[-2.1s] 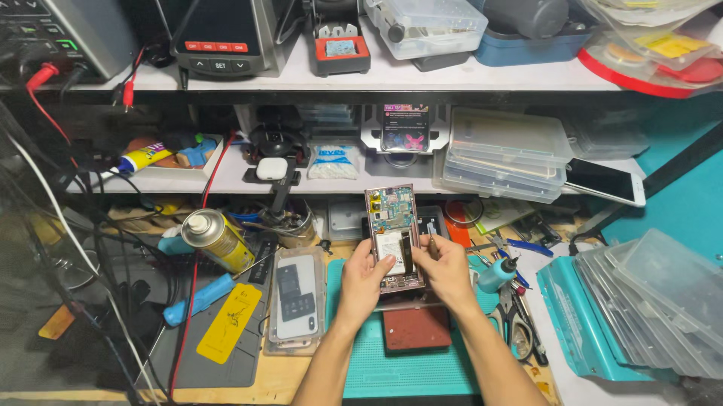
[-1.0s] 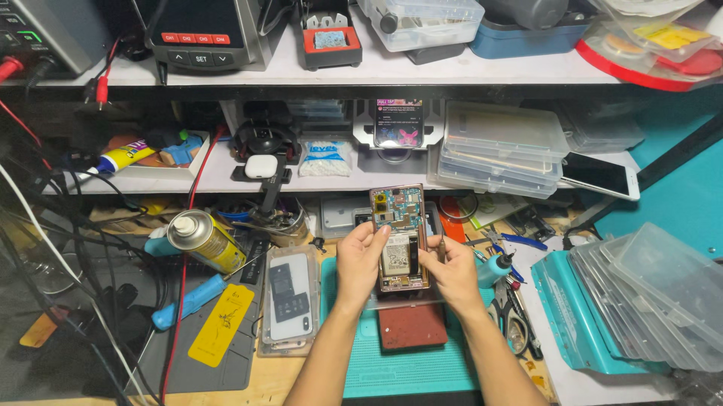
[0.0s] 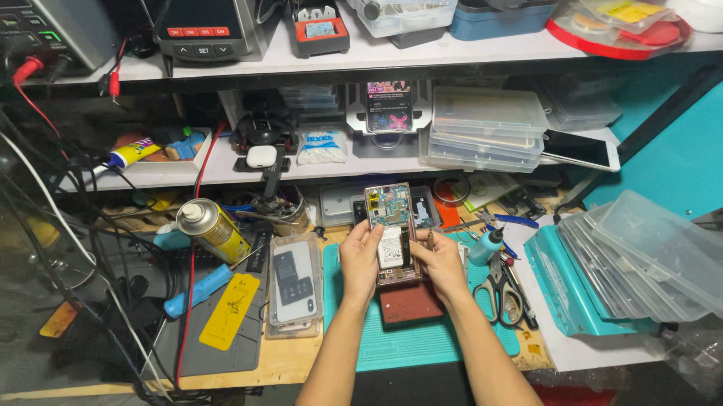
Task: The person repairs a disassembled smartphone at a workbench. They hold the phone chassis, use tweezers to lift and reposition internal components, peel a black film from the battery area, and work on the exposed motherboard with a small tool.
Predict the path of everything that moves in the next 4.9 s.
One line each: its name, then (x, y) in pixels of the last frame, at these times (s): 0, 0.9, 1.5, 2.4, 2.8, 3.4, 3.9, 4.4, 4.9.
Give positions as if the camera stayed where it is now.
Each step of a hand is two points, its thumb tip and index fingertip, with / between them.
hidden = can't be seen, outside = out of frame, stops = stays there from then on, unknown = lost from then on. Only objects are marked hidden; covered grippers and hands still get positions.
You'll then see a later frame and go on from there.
opened smartphone chassis: (393, 235) (451, 303) (439, 274) (404, 289) (385, 283) (403, 276) (414, 258) (428, 240) (405, 247)
metal tweezers: (430, 239) (496, 311) (485, 282) (458, 297) (440, 290) (458, 288) (464, 270) (491, 239) (461, 235)
left hand: (379, 227)/(384, 218) (441, 298)/(445, 290) (429, 268)/(433, 261) (386, 289)/(392, 272) (360, 279)/(375, 270) (383, 270)/(393, 264) (403, 254)/(405, 240) (452, 266)/(418, 227) (427, 276)/(390, 231)
right hand: (408, 242)/(405, 237) (469, 312)/(459, 298) (457, 288)/(449, 275) (427, 302)/(420, 285) (409, 295)/(403, 279) (426, 292)/(419, 274) (434, 274)/(426, 260) (462, 237)/(450, 231) (427, 238)/(421, 239)

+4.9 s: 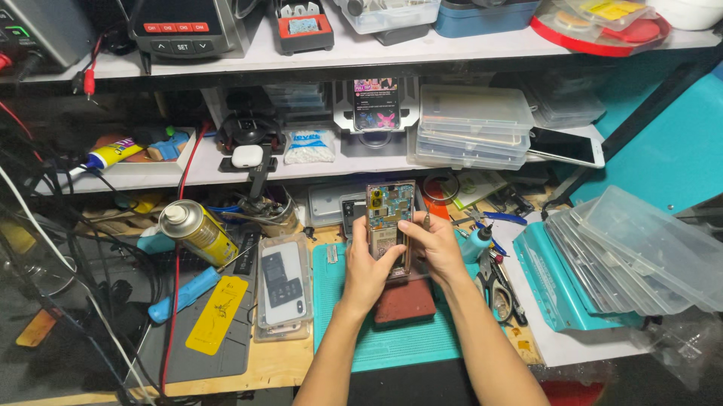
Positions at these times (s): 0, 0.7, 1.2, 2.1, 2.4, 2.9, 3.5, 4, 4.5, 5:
opened smartphone chassis: (390, 229) (389, 236) (381, 239) (270, 261) (289, 255) (347, 243) (358, 243) (353, 241) (312, 237) (344, 233)
metal tweezers: (427, 221) (430, 226) (426, 230) (374, 260) (391, 252) (463, 219) (413, 243) (428, 226) (401, 242) (437, 205)
black flex cable: hidden hidden hidden (355, 271) (367, 263) (430, 226) (379, 257) (394, 246) (385, 276) (385, 276)
left hand: (403, 246)/(380, 218) (400, 250)/(381, 221) (391, 253)/(373, 228) (269, 266)/(258, 250) (287, 269)/(276, 241) (341, 259)/(336, 228) (351, 257)/(347, 223) (344, 249)/(343, 220) (309, 248)/(302, 221) (338, 241)/(335, 219)
right hand: (404, 223)/(401, 224) (402, 226)/(397, 226) (404, 229)/(398, 228) (363, 281)/(377, 272) (374, 268)/(390, 268) (432, 229)/(436, 220) (386, 260)/(389, 256) (400, 240)/(402, 235) (389, 249)/(400, 250) (428, 215)/(433, 208)

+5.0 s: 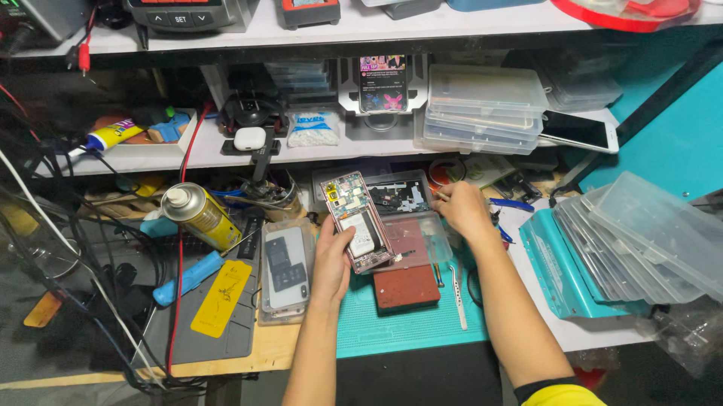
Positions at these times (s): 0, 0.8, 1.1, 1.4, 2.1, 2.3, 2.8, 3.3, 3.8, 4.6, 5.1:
opened smartphone chassis: (356, 221) (344, 229) (343, 230) (356, 233) (341, 227) (343, 214) (341, 211) (329, 217) (335, 213) (339, 216) (341, 216)
metal tweezers: (442, 195) (425, 193) (438, 189) (435, 206) (385, 248) (385, 243) (379, 244) (374, 249) (376, 248) (371, 250) (368, 259)
left hand: (351, 229)/(347, 208) (340, 235)/(336, 213) (343, 245)/(332, 211) (354, 255)/(335, 207) (334, 241)/(332, 212) (335, 231)/(331, 199) (334, 228)/(333, 198) (322, 234)/(323, 203) (326, 227)/(325, 196) (331, 229)/(331, 197) (333, 233)/(331, 199)
right hand: (433, 205)/(438, 198) (412, 214)/(429, 207) (420, 207)/(427, 207) (409, 220)/(410, 210) (362, 263)/(362, 257) (365, 258)/(364, 249) (361, 254)/(359, 246) (356, 260)/(354, 253) (357, 259)/(354, 251) (361, 257)/(352, 252) (361, 264)/(352, 256)

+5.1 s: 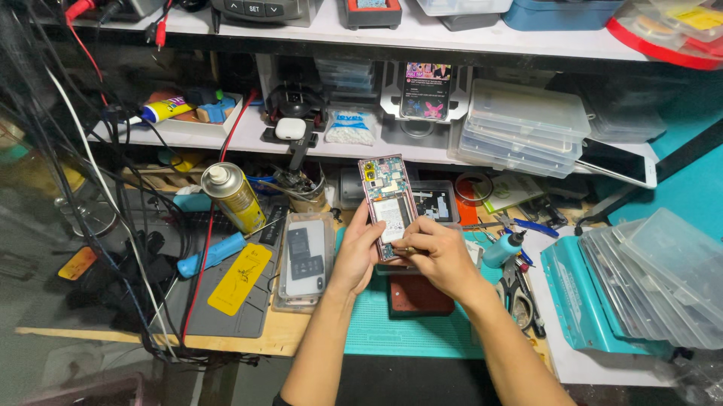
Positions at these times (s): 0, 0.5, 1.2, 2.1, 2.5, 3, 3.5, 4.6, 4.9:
opened smartphone chassis: (390, 208) (389, 203) (370, 188) (380, 193) (374, 193) (375, 190) (380, 192) (311, 200) (329, 200)
metal tweezers: (411, 249) (412, 251) (438, 221) (436, 220) (442, 216) (444, 221) (447, 223) (411, 243) (435, 229)
black flex cable: hidden hidden (402, 255) hidden hidden hidden hidden (391, 246) (415, 236)
left hand: (381, 222)/(382, 191) (389, 242)/(380, 189) (392, 223)/(371, 183) (404, 226)/(391, 205) (401, 225)/(382, 198) (404, 225)/(385, 196) (412, 227)/(392, 201) (335, 224)/(326, 205) (332, 223)/(335, 203)
right hand: (404, 253)/(397, 244) (410, 255)/(397, 243) (414, 224)/(413, 213) (411, 220)/(416, 213) (420, 221)/(419, 212) (419, 226)/(420, 209) (417, 227)/(421, 212) (400, 262)/(414, 251) (416, 241)/(429, 244)

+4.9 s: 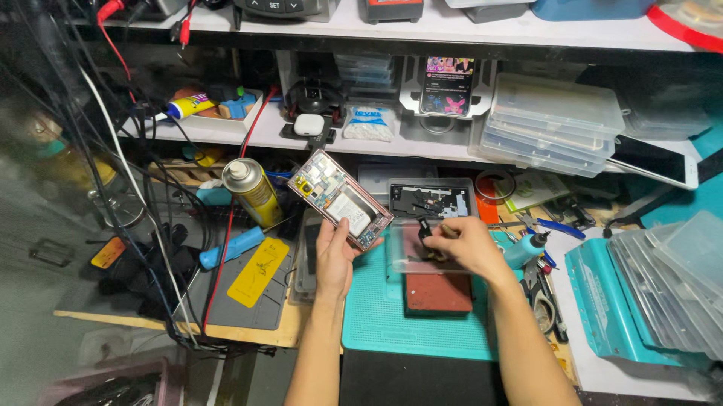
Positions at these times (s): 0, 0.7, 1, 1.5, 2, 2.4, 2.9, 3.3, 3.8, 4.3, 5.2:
opened smartphone chassis: (340, 200) (441, 207) (436, 200) (438, 201) (435, 203) (429, 202) (428, 203) (432, 205) (434, 204) (432, 206) (427, 204)
metal tweezers: (447, 230) (498, 218) (477, 221) (476, 221) (473, 225) (466, 225) (465, 229) (466, 231) (467, 231) (464, 234) (462, 237)
black flex cable: (426, 237) (466, 220) (451, 220) (450, 223) (449, 225) (442, 226) (438, 220) (440, 223) (440, 223) (443, 227) (438, 222)
left hand: (342, 222)/(346, 203) (439, 223)/(420, 181) (430, 215)/(415, 175) (429, 210)/(419, 173) (424, 210)/(417, 175) (418, 209)/(409, 175) (417, 210)/(409, 176) (422, 216)/(411, 178) (423, 219)/(410, 177) (424, 221)/(409, 177) (420, 220)/(403, 179)
right hand: (427, 242)/(441, 246) (472, 228)/(475, 227) (455, 230)/(458, 229) (454, 229)/(454, 228) (461, 232)/(451, 220) (452, 233)/(446, 224) (444, 244)/(443, 229) (446, 245)/(446, 232) stops

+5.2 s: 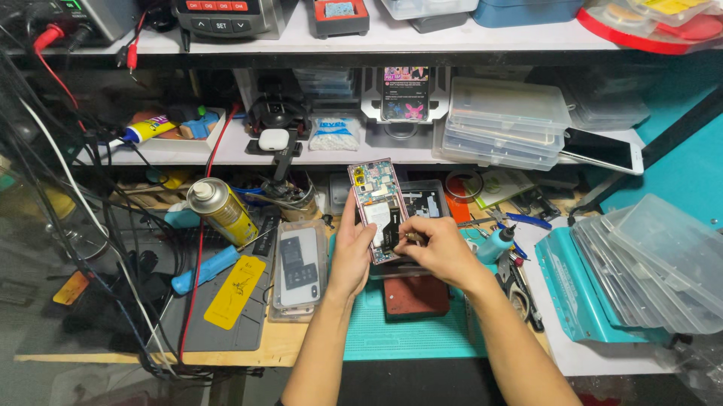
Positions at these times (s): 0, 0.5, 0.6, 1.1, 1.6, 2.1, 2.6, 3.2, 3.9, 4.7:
opened smartphone chassis: (381, 210) (373, 208) (373, 208) (377, 205) (376, 202) (372, 201) (373, 202) (368, 202) (356, 195) (366, 197)
metal tweezers: (415, 238) (416, 235) (414, 240) (418, 246) (420, 237) (411, 231) (407, 232) (406, 229) (409, 220) (410, 227)
black flex cable: (391, 226) (383, 218) (383, 218) (388, 215) (385, 215) (374, 217) (373, 220) (382, 215) (382, 207) (376, 216)
left hand: (375, 225)/(357, 188) (368, 223)/(350, 187) (368, 223)/(350, 187) (374, 221)/(352, 183) (372, 219)/(351, 180) (367, 219)/(347, 181) (369, 219)/(348, 181) (373, 225)/(340, 182) (362, 219)/(359, 192) (370, 222)/(364, 191)
right hand: (400, 247)/(402, 235) (395, 245)/(404, 233) (396, 247)/(396, 238) (402, 254)/(400, 244) (400, 243)/(401, 231) (387, 243)/(393, 233) (386, 244)/(395, 237) (386, 239)/(397, 239) (391, 231)/(394, 228) (395, 234)/(393, 225)

